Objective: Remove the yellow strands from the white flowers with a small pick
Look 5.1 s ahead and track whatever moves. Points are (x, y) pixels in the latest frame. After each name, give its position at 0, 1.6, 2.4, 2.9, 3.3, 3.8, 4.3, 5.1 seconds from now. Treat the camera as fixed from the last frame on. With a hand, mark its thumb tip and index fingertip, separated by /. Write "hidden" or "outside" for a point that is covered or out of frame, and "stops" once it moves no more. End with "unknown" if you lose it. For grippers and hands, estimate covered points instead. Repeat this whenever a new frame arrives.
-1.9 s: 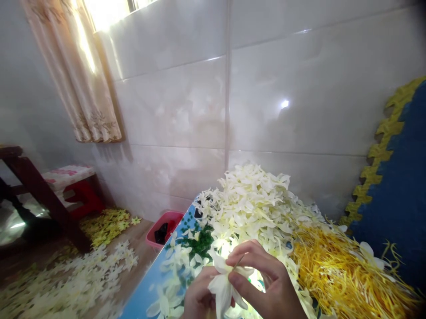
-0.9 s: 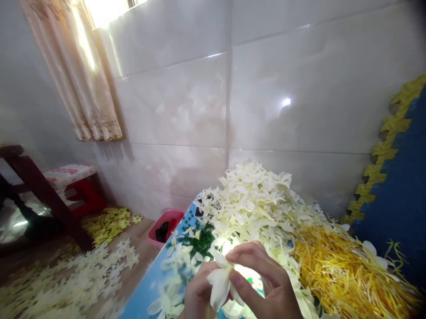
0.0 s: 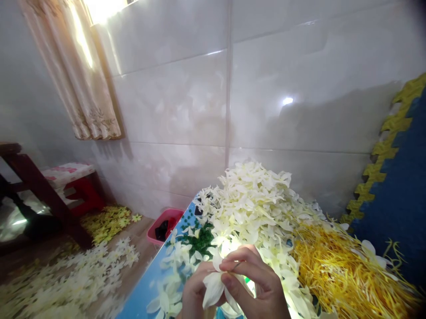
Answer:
white flower on wire stem: (218, 283) hidden (201, 243) (207, 250) (211, 256) (196, 241) (196, 245) (192, 235)
right hand: (224, 276)/(219, 273) (251, 254)/(246, 235) (314, 234)/(300, 234) (243, 292)/(239, 281) (233, 295)/(219, 292) (261, 253)/(253, 248) (257, 280)/(257, 278) (285, 256)/(267, 256)

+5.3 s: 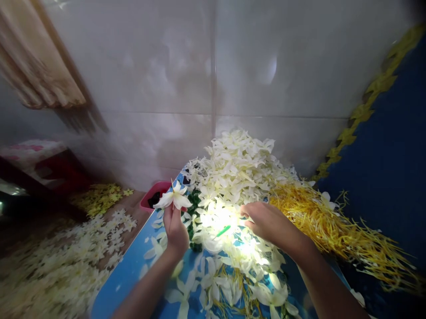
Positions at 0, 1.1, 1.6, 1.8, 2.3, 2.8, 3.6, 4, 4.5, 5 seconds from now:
white flower on wire stem: (174, 198) (210, 222) (213, 227) (212, 226) (212, 228) (213, 232) (185, 202) (191, 204) (197, 204) (202, 210)
small pale plastic spacer: hidden (282, 249) (239, 217) (238, 219) (237, 220) (220, 223) hidden hidden hidden hidden
white petal layer: hidden hidden hidden hidden hidden hidden hidden hidden (233, 157) (210, 193)
left hand: (178, 203)/(183, 202) (208, 229)/(219, 229) (208, 235)/(216, 240) (208, 234)/(215, 242) (209, 238)/(218, 241) (212, 255)/(212, 237) (186, 206)/(192, 199) (193, 210)/(200, 205) (196, 212)/(204, 212) (200, 216)/(208, 210)
right hand: (250, 215)/(247, 221) (283, 257)/(277, 252) (244, 222)/(247, 210) (241, 223)/(245, 214) (237, 228)/(242, 219) (219, 222)/(212, 224) (239, 192)/(232, 188) (228, 162)/(232, 156) (232, 154)/(234, 150) (220, 198)/(220, 198)

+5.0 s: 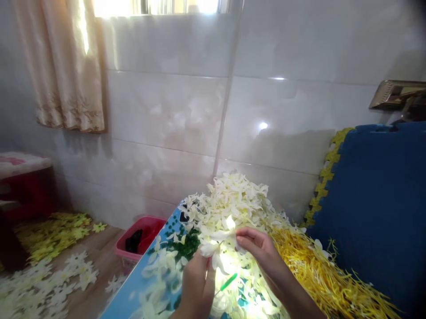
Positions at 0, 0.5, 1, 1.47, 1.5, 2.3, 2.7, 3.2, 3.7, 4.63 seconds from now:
white flower on wire stem: (212, 252) (216, 254) (217, 254) (217, 259) (217, 261) (214, 269) (215, 265) (217, 264) (217, 261) (213, 253)
white petal layer: (226, 231) (226, 241) (224, 246) hidden hidden hidden hidden hidden hidden hidden
white petal layer: hidden hidden hidden hidden hidden hidden hidden hidden (237, 216) (228, 238)
right hand: (236, 236)/(234, 237) (234, 242)/(233, 244) (229, 253)/(229, 256) (232, 255)/(227, 248) (232, 255)/(226, 245) (219, 264)/(216, 258) (238, 244)/(229, 237) (240, 209)/(242, 214) (240, 210)/(242, 211) (241, 240)/(241, 238)

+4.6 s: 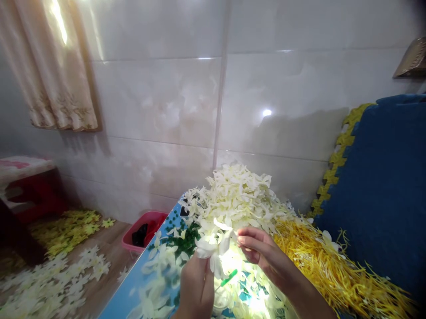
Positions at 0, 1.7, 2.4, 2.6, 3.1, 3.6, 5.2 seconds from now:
white flower on wire stem: (210, 251) (211, 266) (209, 272) (211, 265) (195, 242) (196, 243) (212, 268)
green-handled pick: (228, 278) (228, 278) (228, 279) (228, 279) (228, 279) (224, 278) (257, 239)
right hand: (238, 237)/(239, 234) (221, 262)/(216, 258) (217, 266)/(212, 264) (223, 260)/(219, 246) (224, 283)/(223, 283) (230, 279)/(227, 286) (264, 226)/(264, 232)

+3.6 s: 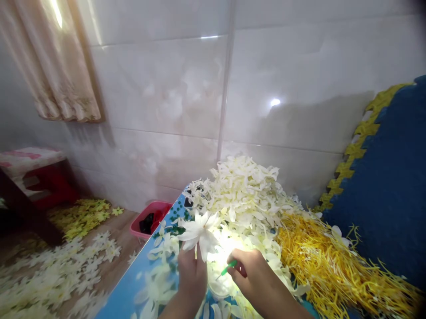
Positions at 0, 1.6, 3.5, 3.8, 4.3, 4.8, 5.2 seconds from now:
white flower on wire stem: (199, 234) (215, 259) hidden (204, 235) (209, 238) (213, 243) (215, 246)
green-handled pick: (228, 269) (264, 234) (232, 267) stops
white petal layer: hidden hidden (229, 185) (233, 181) (224, 222) (227, 230) (233, 234)
left hand: (200, 243)/(204, 232) (213, 262)/(216, 258) unknown
right hand: (234, 270)/(230, 276) (272, 220)/(271, 226) (229, 181)/(231, 180) (238, 182)/(237, 193) (229, 228)/(231, 243) (229, 240)/(241, 252) (238, 248)/(250, 255)

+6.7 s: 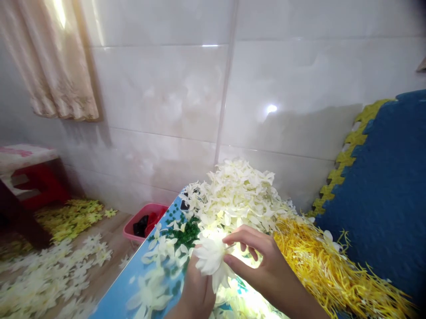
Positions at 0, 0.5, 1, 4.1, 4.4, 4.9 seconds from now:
white flower on wire stem: (214, 256) (213, 255) (212, 256) (210, 265) (208, 258) (209, 261)
left hand: (213, 265)/(220, 245) (213, 265)/(221, 249) (215, 265)/(222, 253) (206, 274)/(213, 253) (211, 269)/(220, 248) (211, 270)/(226, 261)
right hand: (223, 257)/(223, 252) (224, 254)/(221, 254) (221, 252)/(215, 251) (215, 255)/(214, 258) (214, 261)/(212, 245) (219, 253)/(219, 255)

